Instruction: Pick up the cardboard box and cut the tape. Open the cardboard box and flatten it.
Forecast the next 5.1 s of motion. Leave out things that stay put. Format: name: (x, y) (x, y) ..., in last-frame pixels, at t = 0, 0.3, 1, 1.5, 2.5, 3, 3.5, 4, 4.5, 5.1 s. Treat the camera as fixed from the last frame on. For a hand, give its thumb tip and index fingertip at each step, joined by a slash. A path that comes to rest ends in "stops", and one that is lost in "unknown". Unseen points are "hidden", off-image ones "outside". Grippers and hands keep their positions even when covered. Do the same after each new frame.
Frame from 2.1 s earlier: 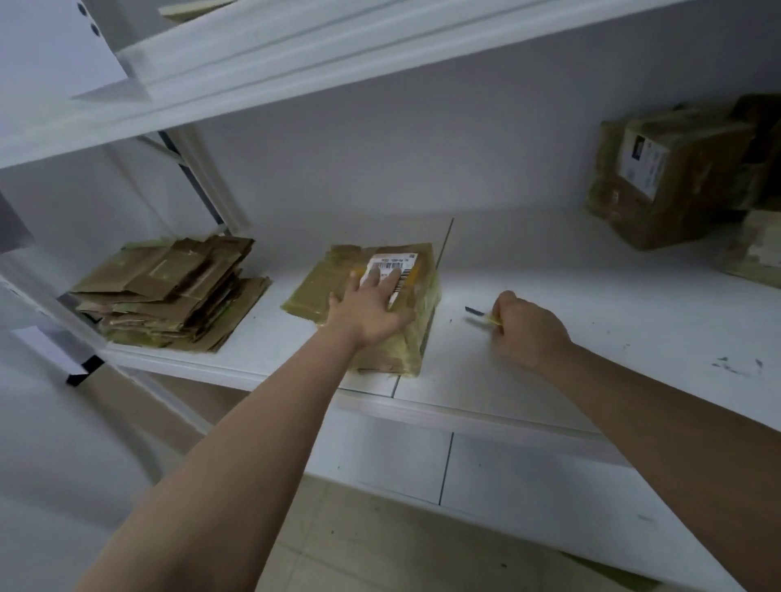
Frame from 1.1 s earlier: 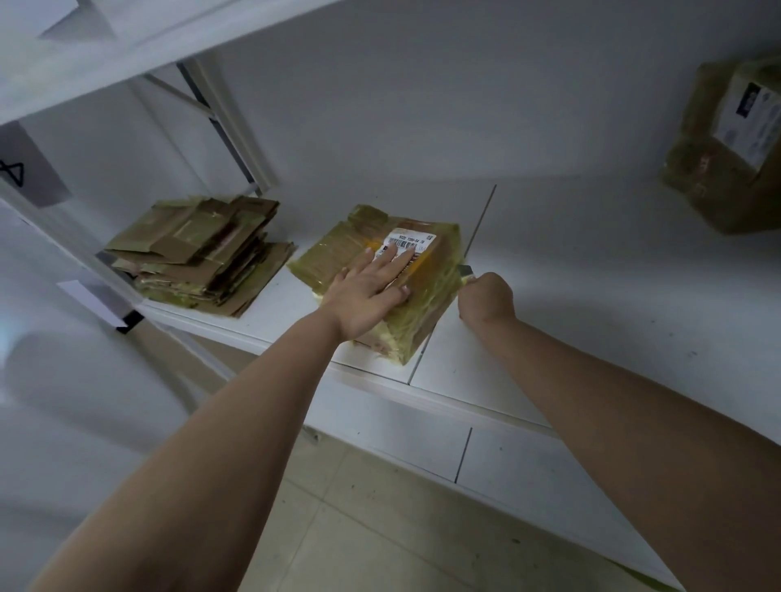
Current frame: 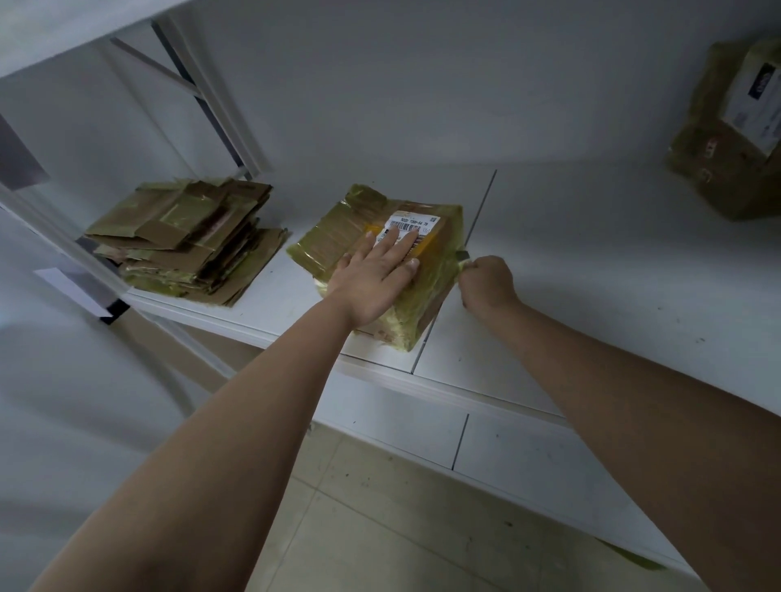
yellow utility knife: (465, 262) (440, 290) (423, 332) (430, 324) (449, 316) (450, 317) (446, 318) (479, 324) (474, 293) (470, 300)
left hand: (413, 257)/(413, 228) (410, 254)/(412, 226) (405, 249)/(404, 235) (408, 273)/(411, 240) (420, 267)/(419, 232) (420, 266)/(419, 231) (445, 275)/(420, 226) (393, 295)/(401, 242) (369, 298)/(377, 246) (378, 286)/(378, 246)
right hand: (466, 275)/(460, 281) (446, 302)/(436, 306) (434, 332)/(425, 350) (441, 318)/(432, 337) (460, 313)/(465, 317) (458, 333)/(474, 344) (461, 339)/(456, 315) (484, 329)/(489, 320) (482, 298)/(486, 293) (478, 306)/(482, 301)

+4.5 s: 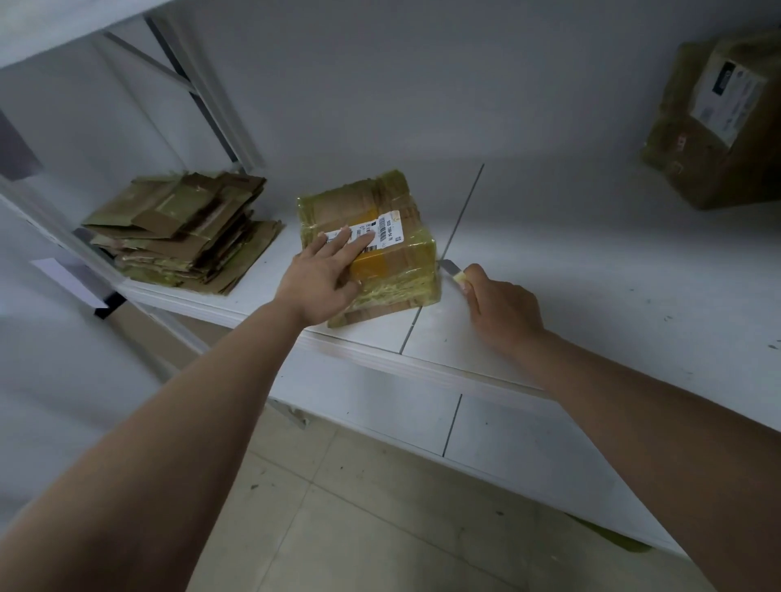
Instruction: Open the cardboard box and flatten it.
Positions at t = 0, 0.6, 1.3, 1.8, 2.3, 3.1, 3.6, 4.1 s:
yellow utility knife: (459, 277) (455, 284) (438, 293) (401, 316) (411, 334) (383, 358) (416, 330) (416, 309)
left hand: (359, 281)/(367, 233) (368, 270)/(368, 233) (358, 265)/(360, 231) (357, 262)/(360, 230) (360, 268)/(357, 230) (347, 274)/(350, 234) stops
right hand: (466, 281)/(471, 277) (463, 289)/(467, 285) (443, 295)/(444, 301) (408, 311)/(386, 273) (418, 330)/(384, 299) (388, 352)/(353, 335) (446, 331)/(410, 312) (438, 303)/(412, 279)

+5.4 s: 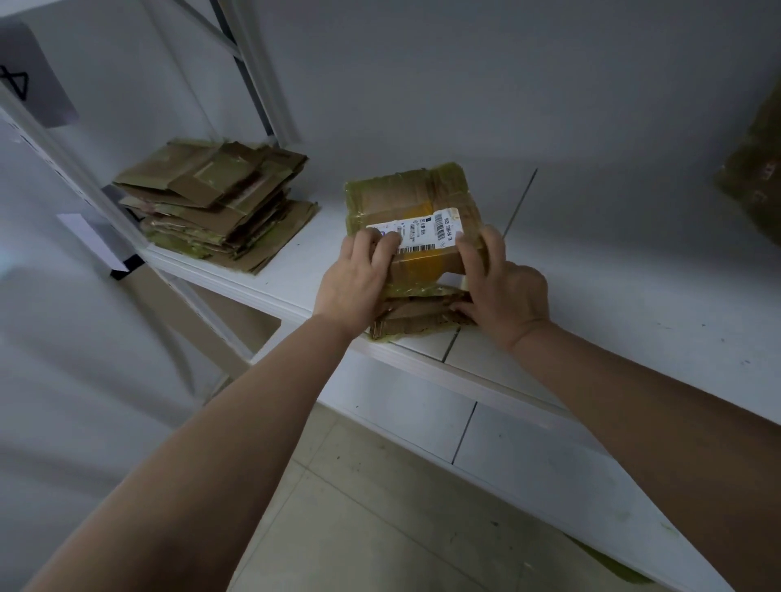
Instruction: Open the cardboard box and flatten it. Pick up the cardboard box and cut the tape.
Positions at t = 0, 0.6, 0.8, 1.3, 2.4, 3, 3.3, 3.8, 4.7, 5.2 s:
taped cardboard box with barcode label and orange patch: (417, 250) (425, 245) (425, 249) (431, 248) (463, 248) (455, 246) (465, 244) (458, 245) (485, 257) (504, 270)
yellow utility knife: (461, 282) (485, 272) (522, 220) (516, 231) (622, 209) (555, 237) (542, 229) (549, 226) (553, 233) (596, 230)
left hand: (392, 299)/(391, 238) (404, 300)/(401, 236) (391, 241)/(375, 220) (399, 231)/(401, 228) (413, 236)/(461, 224) (375, 201)/(420, 218) (429, 211)/(443, 209) (433, 261)/(415, 279) (434, 187)/(436, 220) (466, 267)/(424, 215)
right hand: (462, 325)/(471, 250) (473, 283)/(477, 238) (487, 228)/(517, 205) (496, 219)/(507, 223) (614, 205)/(597, 240) (501, 247)/(516, 227) (480, 251)/(509, 220) (499, 232)/(551, 255) (553, 233)/(564, 210) (594, 233)/(602, 216)

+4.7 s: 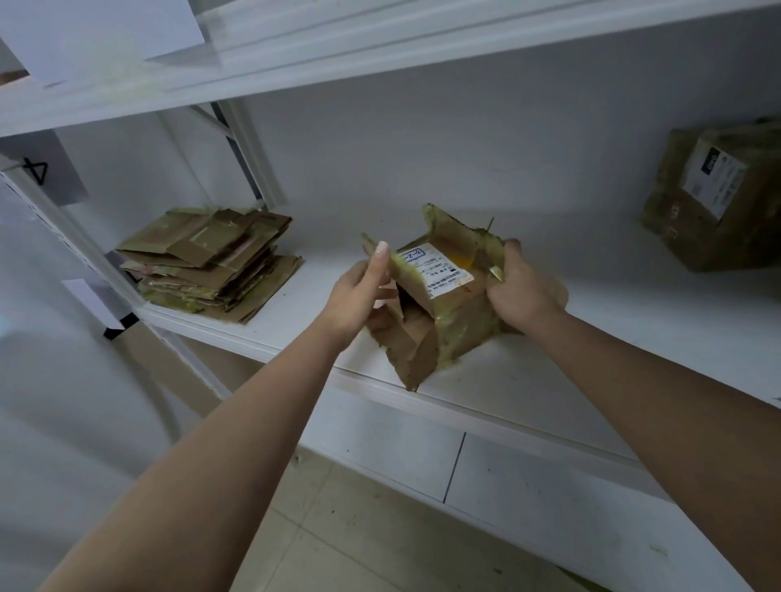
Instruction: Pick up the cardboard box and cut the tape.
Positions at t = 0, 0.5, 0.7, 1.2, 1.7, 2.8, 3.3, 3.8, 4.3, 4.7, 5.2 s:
taped cardboard box with barcode label and orange patch: (439, 295) (460, 306) (460, 307) (437, 338) (453, 347) (463, 354) (463, 354) (462, 354) (460, 352) (462, 352) (467, 344)
yellow utility knife: (495, 272) (529, 268) (535, 266) (467, 290) (464, 327) (481, 327) (485, 317) (473, 350) (489, 339) (497, 337) (547, 298)
left hand: (388, 243)/(397, 268) (428, 305)/(389, 264) (399, 299)/(389, 259) (323, 334)/(369, 318) (420, 338)/(410, 313) (450, 329)/(450, 297) (444, 330)/(442, 307) (455, 351)/(447, 319) (441, 351)/(426, 319) (435, 355)/(423, 320) (422, 339)/(382, 323)
right hand: (495, 272)/(503, 253) (527, 271)/(533, 257) (536, 275)/(540, 250) (474, 291)/(481, 261) (477, 326)/(460, 304) (477, 327)/(472, 291) (489, 315)/(487, 312) (479, 347)/(480, 319) (497, 339)/(484, 316) (499, 337)/(499, 314) (561, 309)/(557, 309)

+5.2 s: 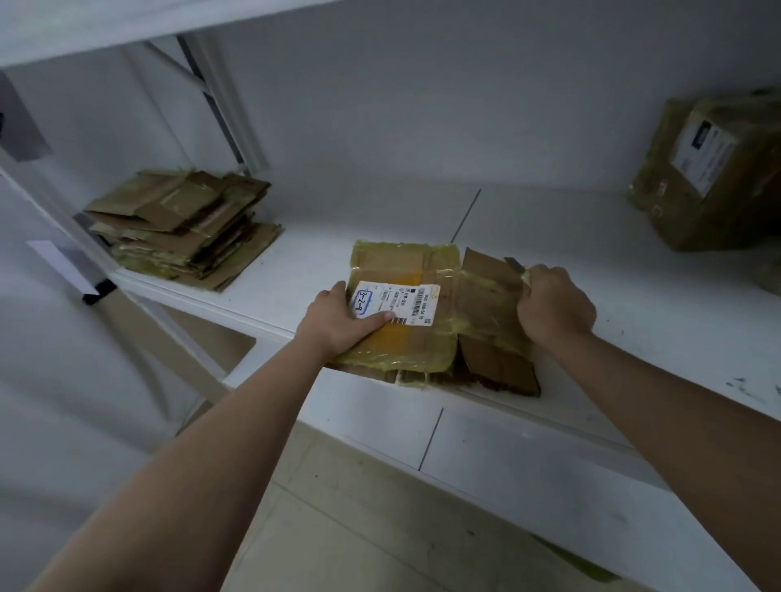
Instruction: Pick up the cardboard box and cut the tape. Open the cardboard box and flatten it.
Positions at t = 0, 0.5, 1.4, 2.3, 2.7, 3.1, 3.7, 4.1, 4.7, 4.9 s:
taped cardboard box with barcode label and orange patch: (439, 317) (432, 328) (274, 253) (185, 159) (217, 204) (220, 201) (241, 234) (243, 237) (223, 219) (216, 204)
yellow utility knife: (522, 273) (513, 311) (289, 243) (173, 145) (198, 191) (179, 151) (205, 217) (203, 221) (195, 206) (208, 211)
left hand: (393, 312)/(356, 295) (391, 334)/(343, 323) (169, 279)/(115, 222) (86, 164)/(43, 115) (119, 193)/(109, 172) (122, 170)/(131, 159) (173, 218)/(184, 194) (175, 224)/(185, 196) (168, 214)/(175, 198) (148, 195)/(160, 189)
right hand: (535, 285)/(533, 285) (471, 326)/(523, 315) (255, 250)/(317, 238) (150, 146)/(185, 134) (170, 185)/(208, 179) (170, 148)/(194, 151) (194, 213)/(205, 196) (195, 217)/(203, 198) (191, 206)/(202, 205) (204, 215)/(217, 222)

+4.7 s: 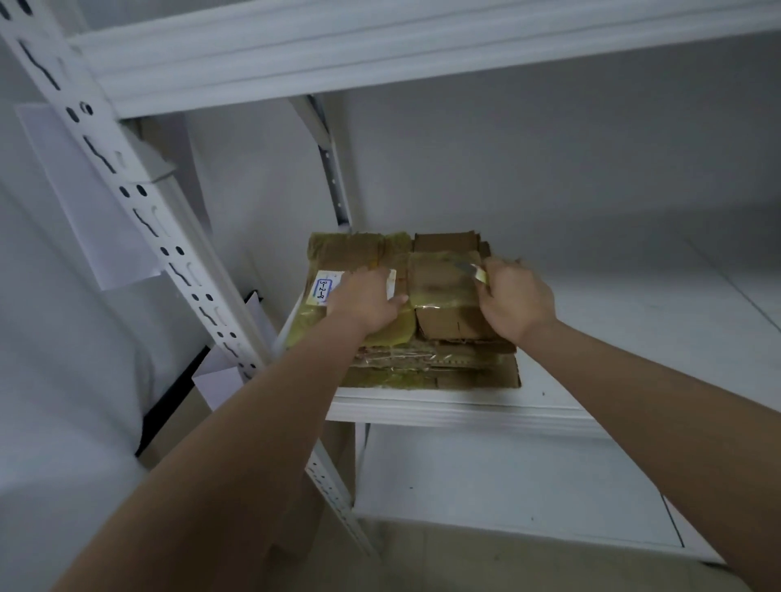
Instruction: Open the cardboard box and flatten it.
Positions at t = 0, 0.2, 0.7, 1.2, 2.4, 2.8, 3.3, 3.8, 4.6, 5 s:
taped cardboard box with barcode label and orange patch: (403, 290) (393, 273) (358, 258) stops
yellow utility knife: (478, 273) (519, 276) (748, 309) outside outside outside outside outside outside outside
taped brown cardboard box with black-and-white label: hidden hidden outside outside outside outside outside outside (729, 311) (729, 310)
left hand: (404, 292)/(385, 270) (401, 268)/(391, 259) (593, 264)/(570, 252) outside outside outside outside outside outside outside
right hand: (484, 273)/(484, 270) (520, 282)/(534, 289) (765, 304)/(766, 320) outside outside outside outside outside outside outside

